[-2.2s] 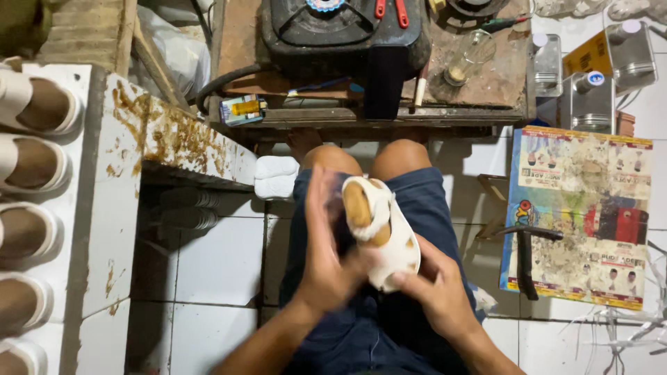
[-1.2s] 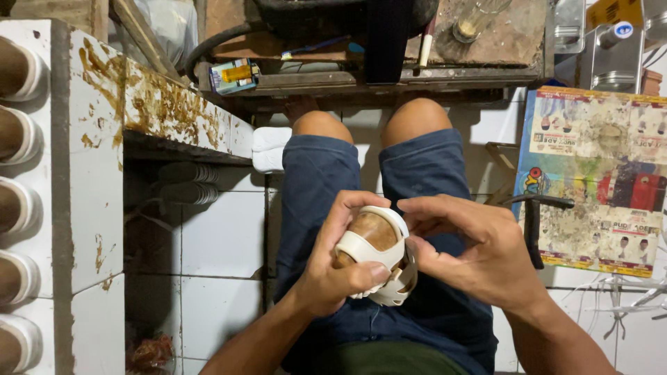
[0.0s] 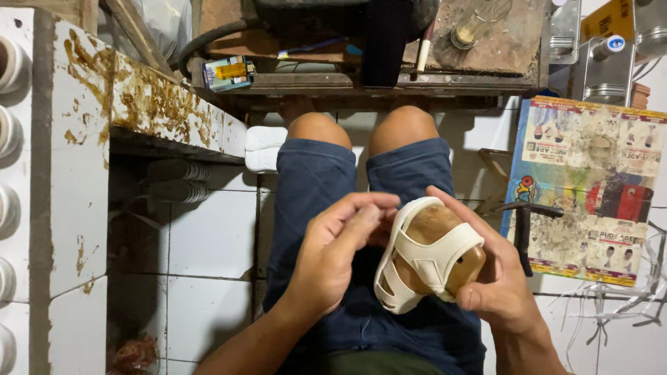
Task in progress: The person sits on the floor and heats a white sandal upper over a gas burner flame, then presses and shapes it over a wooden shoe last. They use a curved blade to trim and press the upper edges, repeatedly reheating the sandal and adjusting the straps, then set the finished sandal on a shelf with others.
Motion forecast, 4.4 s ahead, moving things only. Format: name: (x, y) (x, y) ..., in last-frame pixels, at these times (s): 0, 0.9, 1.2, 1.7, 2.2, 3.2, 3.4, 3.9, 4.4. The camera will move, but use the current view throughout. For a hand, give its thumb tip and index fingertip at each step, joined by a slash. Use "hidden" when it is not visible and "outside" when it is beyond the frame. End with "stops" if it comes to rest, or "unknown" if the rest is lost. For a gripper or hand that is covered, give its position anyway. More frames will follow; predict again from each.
white sandal with white sole on wooden last: (427, 255) (374, 218) (380, 217) (381, 215) (379, 211) (378, 212) (392, 220) (395, 235) (388, 238)
dark metal cobbler's hammer: (524, 224) (533, 232) (499, 216) (482, 206) (485, 237) (475, 270) (511, 251) (497, 215) (492, 197)
left hand: (376, 207)/(399, 198) (350, 185)/(368, 162) (364, 200)/(383, 167) (375, 200)/(390, 175) (363, 189)/(386, 166) (331, 170)/(356, 155) (306, 186)/(356, 181) (411, 269)/(399, 217) (408, 236)/(404, 216)
right hand: (459, 299)/(434, 194) (509, 220)/(515, 200) (481, 198)/(451, 192) (438, 219)/(418, 205) (447, 247)/(424, 234) (460, 262)/(430, 238) (504, 240)/(460, 212) (479, 226)/(441, 223) (458, 214)/(430, 203)

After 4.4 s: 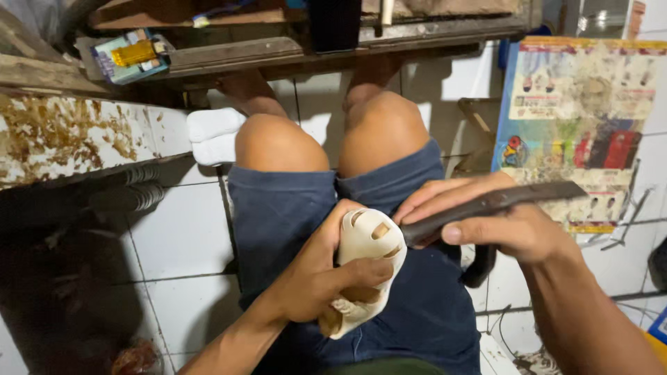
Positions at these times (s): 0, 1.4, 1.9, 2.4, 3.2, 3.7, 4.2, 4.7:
white sandal with white sole on wooden last: (367, 266) (360, 247) (357, 241) (358, 245) (360, 251) (368, 245) (381, 241) (393, 252)
dark metal cobbler's hammer: (488, 211) (489, 307) (483, 284) (475, 262) (486, 237) (500, 227) (521, 217) (516, 189)
left hand: (390, 267)/(382, 230) (353, 215)/(366, 202) (369, 227)/(366, 203) (361, 220)/(368, 197) (371, 233)/(370, 213) (390, 254)/(373, 220) (406, 265)/(379, 231) (411, 276)/(387, 227)
right hand: (447, 234)/(411, 217) (433, 295)/(419, 265) (424, 283)/(404, 256) (433, 261)/(411, 235) (443, 243)/(415, 219) (455, 248)/(426, 221) (462, 243)/(431, 222) (449, 241)/(420, 226)

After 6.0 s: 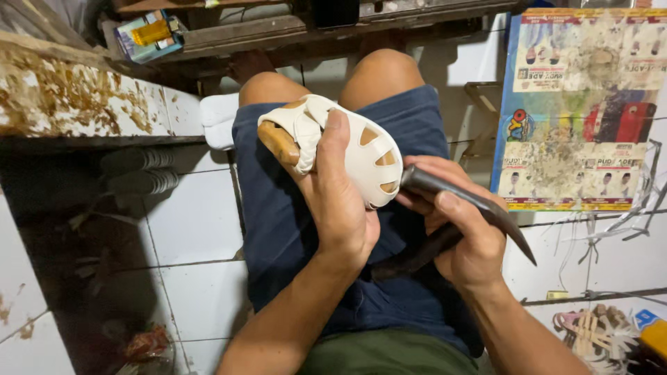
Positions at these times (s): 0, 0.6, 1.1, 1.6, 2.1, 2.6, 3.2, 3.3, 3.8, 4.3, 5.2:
white sandal with white sole on wooden last: (336, 149) (338, 149) (328, 154) (334, 156) (349, 159) (347, 190) (342, 178) (344, 180) (344, 185) (347, 190) (416, 208)
dark metal cobbler's hammer: (462, 211) (454, 241) (478, 227) (473, 211) (489, 191) (486, 221) (475, 186) (481, 187) (477, 207) (483, 172) (527, 172)
left hand: (332, 126)/(307, 105) (338, 128)/(313, 102) (355, 157)/(277, 115) (370, 168)/(291, 116) (390, 182)/(325, 107) (328, 178)/(336, 126) (350, 177)/(353, 134) (358, 180)/(359, 134) (349, 180)/(351, 136) (363, 201)/(368, 152) (457, 268)/(420, 158)
right hand: (444, 191)/(417, 166) (431, 227)/(418, 191) (433, 223)/(409, 197) (443, 200)/(411, 190) (439, 199)/(416, 181) (441, 231)/(415, 209) (410, 188)/(391, 169) (412, 189)/(393, 169) (417, 209)/(400, 189) (422, 189)/(397, 173) (488, 167)/(508, 116)

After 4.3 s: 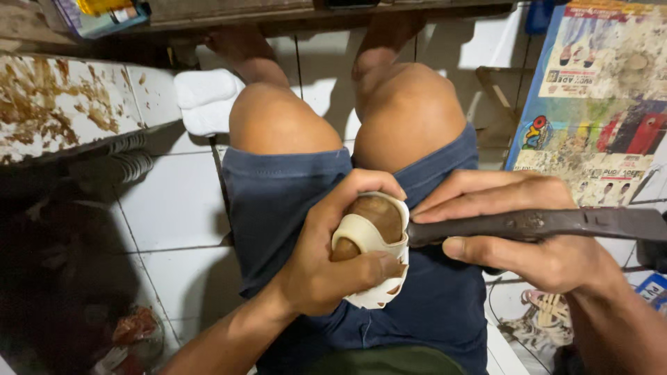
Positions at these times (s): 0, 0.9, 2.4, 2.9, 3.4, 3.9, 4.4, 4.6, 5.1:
white sandal with white sole on wooden last: (373, 247) (454, 277) (418, 198) (401, 147) (403, 194) (359, 297) (337, 271) (333, 273) (372, 278)
dark metal cobbler's hammer: (523, 225) (541, 190) stops
left hand: (393, 266)/(398, 198) (499, 359)/(459, 212) (418, 207)/(425, 127) (393, 193)/(394, 97) (401, 241)/(403, 168) outside/(382, 251) (338, 339)/(278, 205) (345, 348)/(267, 207) (370, 362)/(324, 215)
right hand: (460, 251)/(429, 224) (505, 183)/(537, 131) (427, 240)/(485, 254) (401, 161)/(427, 73) (414, 195)/(411, 139) (415, 255)/(372, 175) (427, 304)/(374, 216) (420, 299)/(360, 227) (425, 332)/(383, 214)

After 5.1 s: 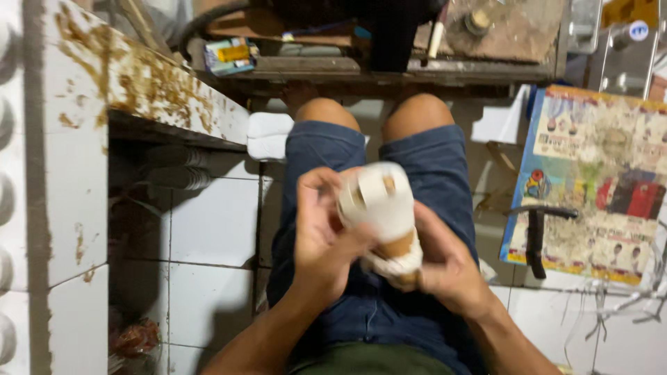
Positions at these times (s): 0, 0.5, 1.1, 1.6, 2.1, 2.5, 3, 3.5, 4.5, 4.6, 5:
white sandal with white sole on wooden last: (381, 221) (405, 247) (395, 265) (397, 266) (407, 275) (409, 277) (432, 221) (423, 223) (568, 166) stops
left hand: (374, 231)/(354, 167) (432, 271)/(404, 198) (410, 275)/(366, 233) (404, 266)/(364, 227) (396, 288)/(373, 237) (391, 289)/(392, 239) (388, 193)/(414, 155) (375, 192)/(415, 159) (362, 198)/(376, 182) (355, 192)/(372, 182) (362, 195)/(374, 183)
right hand: (420, 275)/(395, 201) (410, 318)/(424, 215) (414, 335)/(417, 238) (416, 333)/(423, 239) (414, 325)/(433, 246) (415, 328)/(427, 240) (500, 258)/(407, 216) (487, 276)/(412, 219) (594, 160)/(579, 160) (593, 164)/(607, 160) (562, 170)/(577, 177)

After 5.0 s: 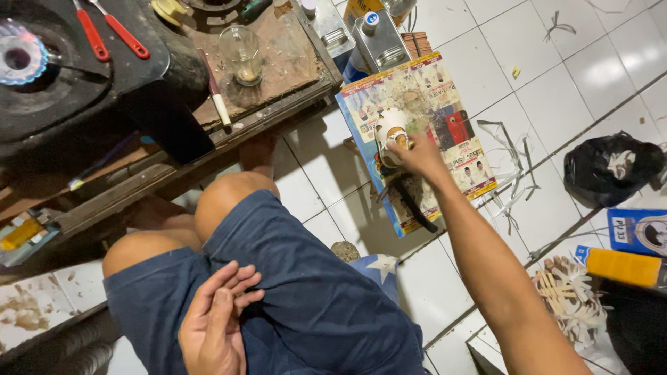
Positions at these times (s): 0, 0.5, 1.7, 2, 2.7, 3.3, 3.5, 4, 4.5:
white sandal with white sole on wooden last: (392, 135) (314, 116) (164, 367) outside outside outside outside hidden hidden
white sandal upper with brown underside on last: hidden hidden hidden outside outside hidden hidden outside (122, 111)
left hand: (223, 288)/(233, 265) (256, 177)/(265, 153) outside/(139, 318) outside outside unknown
right hand: (389, 143)/(404, 139) (340, 155)/(310, 151) (154, 297)/(105, 283) (64, 274)/(46, 267) outside outside unknown

